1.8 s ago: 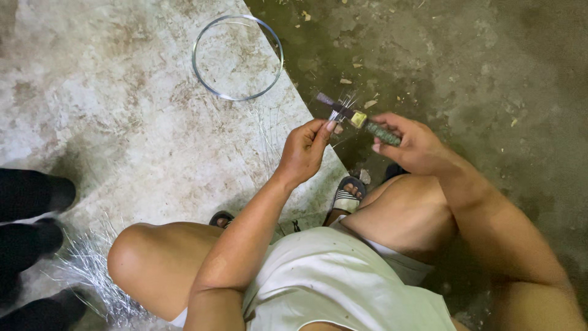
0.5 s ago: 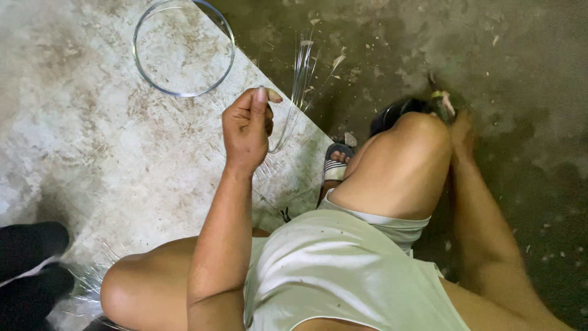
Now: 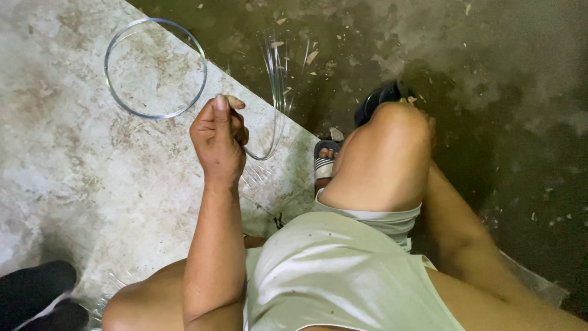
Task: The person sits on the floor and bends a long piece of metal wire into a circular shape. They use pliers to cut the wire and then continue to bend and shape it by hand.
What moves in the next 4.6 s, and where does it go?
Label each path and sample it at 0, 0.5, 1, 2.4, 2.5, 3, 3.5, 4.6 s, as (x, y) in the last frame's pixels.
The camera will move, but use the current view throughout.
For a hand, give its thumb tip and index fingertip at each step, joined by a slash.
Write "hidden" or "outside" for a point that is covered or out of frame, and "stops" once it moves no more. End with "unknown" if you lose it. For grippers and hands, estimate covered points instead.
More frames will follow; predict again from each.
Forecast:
pliers with wrapped handles: (411, 100) (380, 97) stops
bundle of long curved wires: (268, 155) (253, 167) (237, 163) (223, 137) (218, 130) (238, 151) (238, 175) (217, 161)
left hand: (217, 99)/(240, 109) (198, 106)/(223, 110) (140, 104)/(166, 102) (218, 139)/(211, 151) (197, 142)/(195, 161) (233, 160)/(231, 169) (228, 183)/(215, 199) (183, 188)/(177, 204)
right hand: (402, 131)/(414, 125) (420, 113)/(425, 108) (252, 162)/(230, 125) (235, 138)/(242, 145) (239, 121)/(249, 136) (249, 150)/(257, 150) (255, 166)/(257, 162) (279, 130)/(279, 140)

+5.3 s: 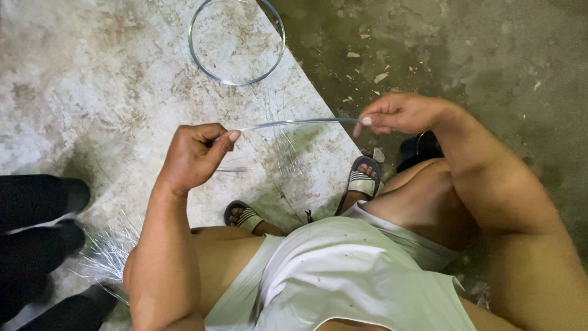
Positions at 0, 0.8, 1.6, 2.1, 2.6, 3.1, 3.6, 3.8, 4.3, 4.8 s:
bundle of long curved wires: (271, 124) (186, 119) (264, 131) (284, 130) (305, 146) (306, 140) (305, 131) (305, 135) (296, 126) (292, 124)
left hand: (237, 138)/(230, 150) (187, 100)/(199, 121) (220, 97)/(239, 108) (277, 128)/(269, 120) (301, 147)/(302, 157) (300, 146)/(298, 150) (289, 146)/(287, 151) (288, 146)/(286, 152) (269, 142)/(269, 148) (257, 138)/(260, 145)
right hand: (366, 123)/(358, 138) (388, 58)/(379, 47) (286, 139)/(282, 137) (300, 134)/(303, 133) (314, 146)/(313, 150) (322, 137)/(322, 141) (336, 128)/(335, 137) (337, 125)/(336, 134) (347, 116)/(344, 130) (356, 108)/(356, 123)

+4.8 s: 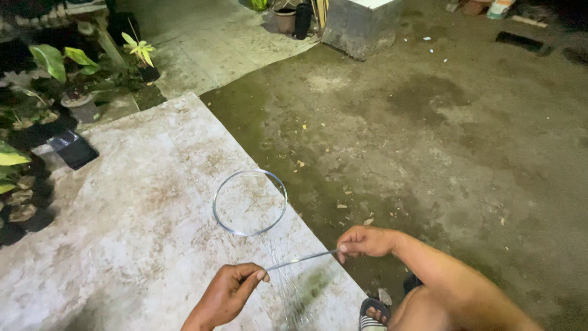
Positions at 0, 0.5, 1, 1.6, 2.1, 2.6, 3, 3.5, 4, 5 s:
bundle of long curved wires: (289, 263) (279, 252) (264, 244) (238, 238) (237, 239) (252, 238) (253, 216) (220, 199) (218, 211) (253, 243)
left hand: (261, 275)/(263, 282) (253, 266)/(255, 271) (234, 257)/(239, 263) (212, 248)/(218, 253) (221, 248)/(227, 254) (244, 236)/(250, 246) (226, 235)/(240, 241) (218, 210)/(236, 219) (218, 216)/(237, 222) (244, 248)/(240, 250)
right hand: (340, 249)/(342, 262) (341, 244)/(341, 257) (348, 238)/(346, 252) (342, 238)/(338, 250) (337, 214)/(328, 207) (282, 227)/(275, 220) (312, 197)/(312, 202) (299, 180)/(297, 189) (287, 188)/(287, 196) (274, 236)/(270, 240)

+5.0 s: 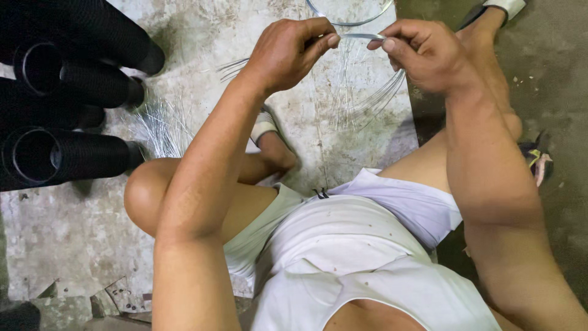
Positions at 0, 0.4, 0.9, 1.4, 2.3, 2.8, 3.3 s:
bundle of long curved wires: (356, 36) (370, 7) (326, 24) (325, 91) (330, 82) stops
left hand: (336, 40)/(329, 40) (321, 67)/(316, 31) (302, 140)/(301, 125) (315, 148)/(314, 138) (323, 151)/(323, 139) (324, 148)/(323, 138) (323, 135)/(318, 131)
right hand: (382, 46)/(374, 49) (384, 19)/(379, 24) (327, 40)/(322, 38) (330, 103)/(331, 101) (344, 96)/(351, 104) (355, 92)/(357, 99) (367, 72)/(366, 66)

